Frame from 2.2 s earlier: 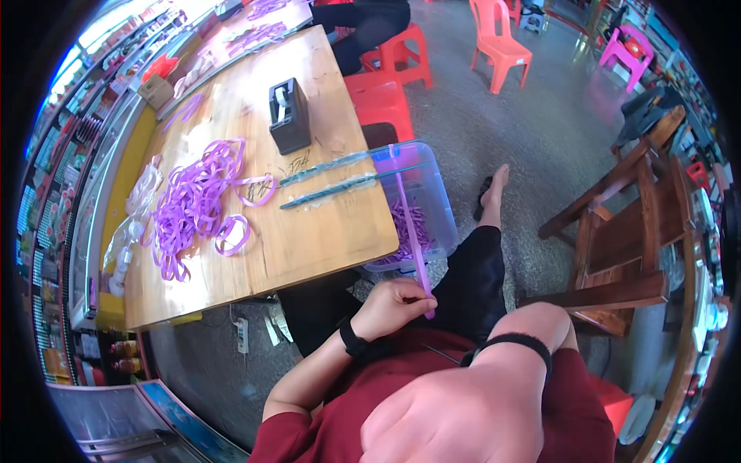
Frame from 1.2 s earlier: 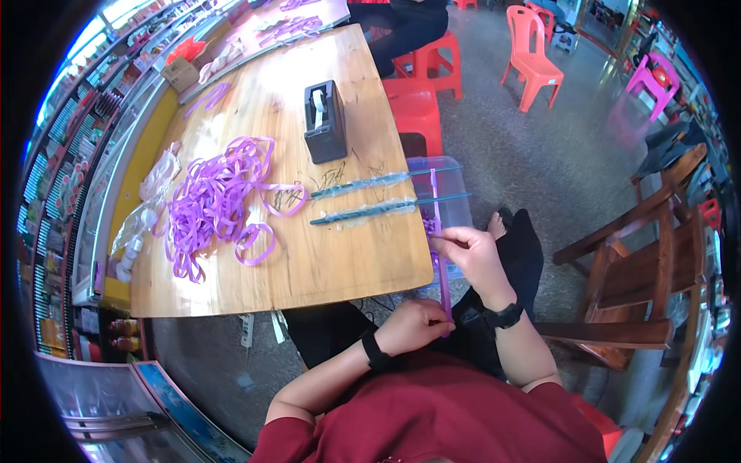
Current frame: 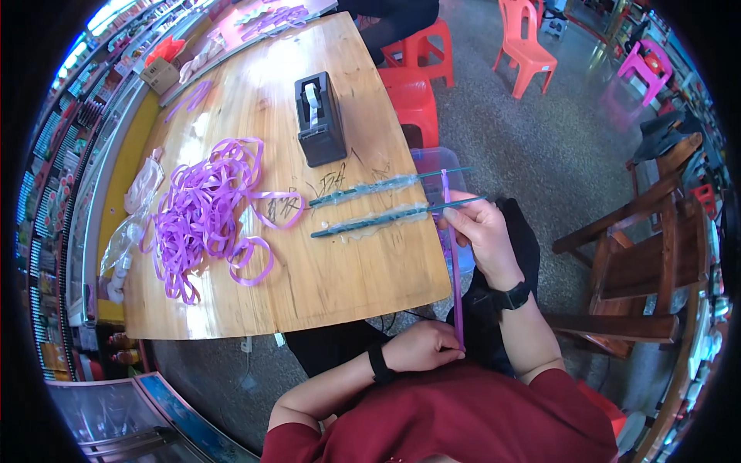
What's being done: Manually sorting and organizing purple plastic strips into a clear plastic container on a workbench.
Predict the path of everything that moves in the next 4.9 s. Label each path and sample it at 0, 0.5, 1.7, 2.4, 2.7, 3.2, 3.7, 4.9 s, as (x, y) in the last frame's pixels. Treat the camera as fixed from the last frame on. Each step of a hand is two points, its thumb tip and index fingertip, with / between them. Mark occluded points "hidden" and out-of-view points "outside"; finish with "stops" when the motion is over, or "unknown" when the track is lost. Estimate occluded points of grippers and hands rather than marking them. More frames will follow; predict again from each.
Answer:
purple plastic strip: (454, 260) (464, 273) (469, 282) (472, 279) (477, 242) (437, 132) (438, 160) (444, 203)
left hand: (461, 357)/(459, 354) (469, 385)/(480, 373) (479, 393)/(490, 383) (488, 400)/(499, 390) (515, 375)/(537, 362) (440, 156)/(438, 147) (440, 171)/(435, 173) (440, 171)/(434, 168)
right hand: (449, 210)/(442, 204) (456, 220)/(444, 218) (459, 226)/(441, 230) (470, 245)/(466, 224) (480, 272)/(468, 259) (422, 113)/(425, 112) (430, 160)/(438, 173) (434, 233)/(434, 229)

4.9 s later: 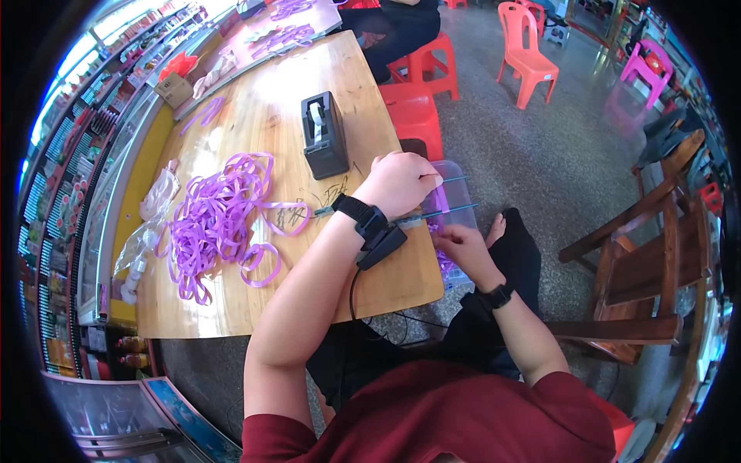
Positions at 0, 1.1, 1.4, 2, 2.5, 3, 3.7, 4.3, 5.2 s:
purple plastic strip: (441, 212) (451, 236) (456, 207) (440, 183) (443, 197) (444, 203) (444, 203) (441, 198) (451, 205)
left hand: (435, 181)/(429, 179) (435, 179)/(430, 179) (434, 181)/(431, 179) (429, 183)/(428, 182) (438, 184)/(436, 183) (436, 184)/(431, 186) (436, 185)/(429, 186) (442, 216)/(439, 234) (454, 222)/(459, 238)
right hand: (434, 241)/(433, 237) (462, 306)/(456, 291) (467, 226)/(463, 206) (428, 146)/(424, 151) (440, 172)/(434, 178) (444, 219)/(439, 200) (441, 225)/(437, 228) (446, 222)/(439, 226) (328, 126)/(338, 135)

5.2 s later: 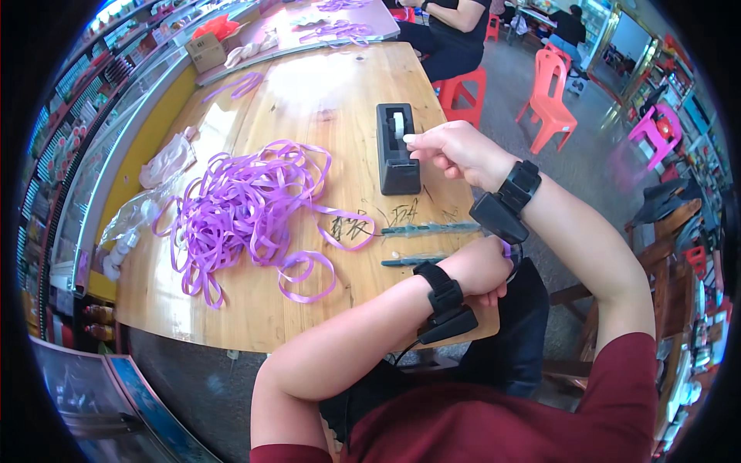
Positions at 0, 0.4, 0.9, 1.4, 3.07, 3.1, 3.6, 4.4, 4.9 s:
purple plastic strip: (506, 248) (510, 253) (508, 247) (505, 240) (507, 244) (506, 244) (503, 240) (485, 247) (494, 246)
piece of clear tape: (404, 140) (403, 134) (406, 186) (500, 218) hidden hidden hidden hidden hidden
left hand: (507, 263)/(507, 279) (508, 264)/(506, 285) (516, 253)/(508, 280) (507, 261)/(504, 279) (502, 265)/(501, 271) (502, 264)/(501, 270) (502, 267)/(499, 270) (498, 266)/(493, 265) (500, 267)/(498, 269)
right hand: (409, 141)/(414, 153) (404, 134)/(409, 143) (409, 188)/(417, 196) (499, 216)/(502, 220) (512, 241)/(498, 240) (512, 241)/(499, 241) (527, 237)/(501, 229) (503, 240)/(480, 243) (488, 241)/(478, 246)

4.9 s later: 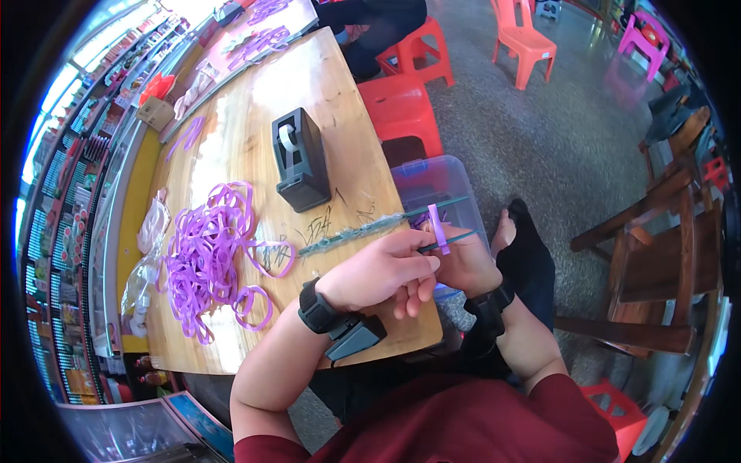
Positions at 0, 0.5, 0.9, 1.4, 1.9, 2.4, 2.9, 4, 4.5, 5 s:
purple plastic strip: (439, 229) (438, 229) (438, 229) (439, 228) (445, 224) (440, 226) (513, 219) hidden hidden hidden
purple plastic strip: (272, 256) (272, 256) (272, 256) (272, 256) (272, 256) (272, 256) (272, 256) (282, 239) (337, 339) (469, 328)
left hand: (436, 262)/(445, 259) (435, 263)/(444, 255) (437, 262)/(443, 259) (440, 262)/(447, 256) (445, 260)/(445, 268) (444, 258)/(445, 266) (448, 256)/(456, 245) (234, 213)/(235, 204) (330, 323)/(334, 304) (431, 337)/(426, 326)
right hand: (436, 223)/(423, 232) (434, 219)/(417, 232) (459, 198)/(426, 223) (471, 216)/(466, 217) (451, 211)/(450, 219) (446, 204)/(436, 221) (511, 208)/(505, 214) (506, 278)/(505, 249) (436, 351)/(442, 294) (551, 283)/(530, 271)

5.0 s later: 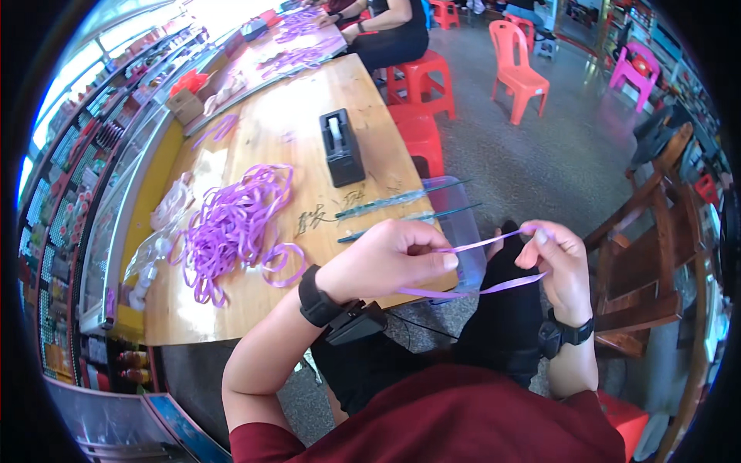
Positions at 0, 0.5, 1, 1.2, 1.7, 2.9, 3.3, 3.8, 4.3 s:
purple plastic strip: (480, 264) (484, 221) (494, 210) (484, 199) (470, 193) (450, 230) (453, 244) (455, 260) (453, 260)
left hand: (453, 262)/(446, 263) (484, 221)/(481, 230) (478, 239)/(483, 217) (459, 221)/(459, 205) (452, 210)/(450, 201) (438, 203)/(446, 184) (441, 201)/(448, 183) (470, 298)/(482, 285) (467, 323)/(465, 325)
right hand: (538, 232)/(522, 228) (494, 246)/(500, 202) (502, 188)/(494, 178) (482, 183)/(474, 172) (461, 180)/(451, 170) (451, 259)/(447, 265) (455, 300)/(452, 305) (465, 343)/(455, 353) (463, 337)/(451, 346)

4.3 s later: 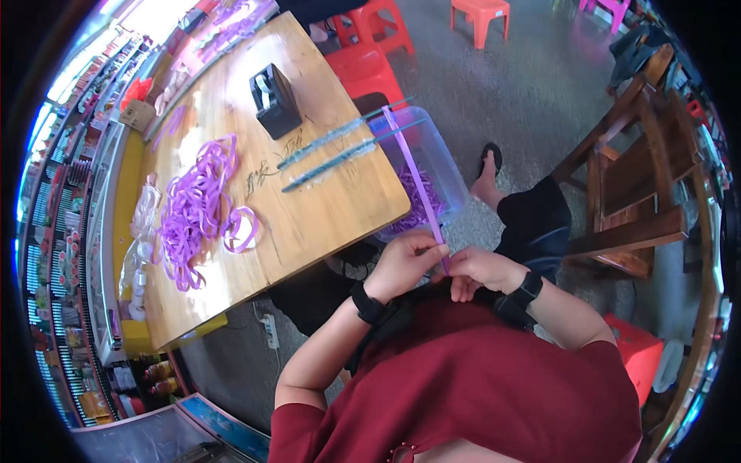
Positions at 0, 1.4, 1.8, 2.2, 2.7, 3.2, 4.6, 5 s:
purple plastic strip: (418, 188) (418, 191) (420, 188) (424, 184) (424, 185) (427, 188) (420, 182) (380, 84)
left hand: (444, 253)/(443, 255) (441, 249)/(443, 248) (449, 251)/(446, 251) (452, 247)/(449, 247) (456, 249)/(452, 251) (463, 257)/(462, 258) (462, 283)/(472, 267) (341, 54)/(340, 38)
right hand: (446, 269)/(436, 281) (440, 266)/(436, 278) (433, 200)/(429, 191) (405, 154)/(402, 153) (403, 141)/(396, 133) (403, 140)/(400, 144) (431, 206)/(416, 186) (375, 50)/(360, 45)

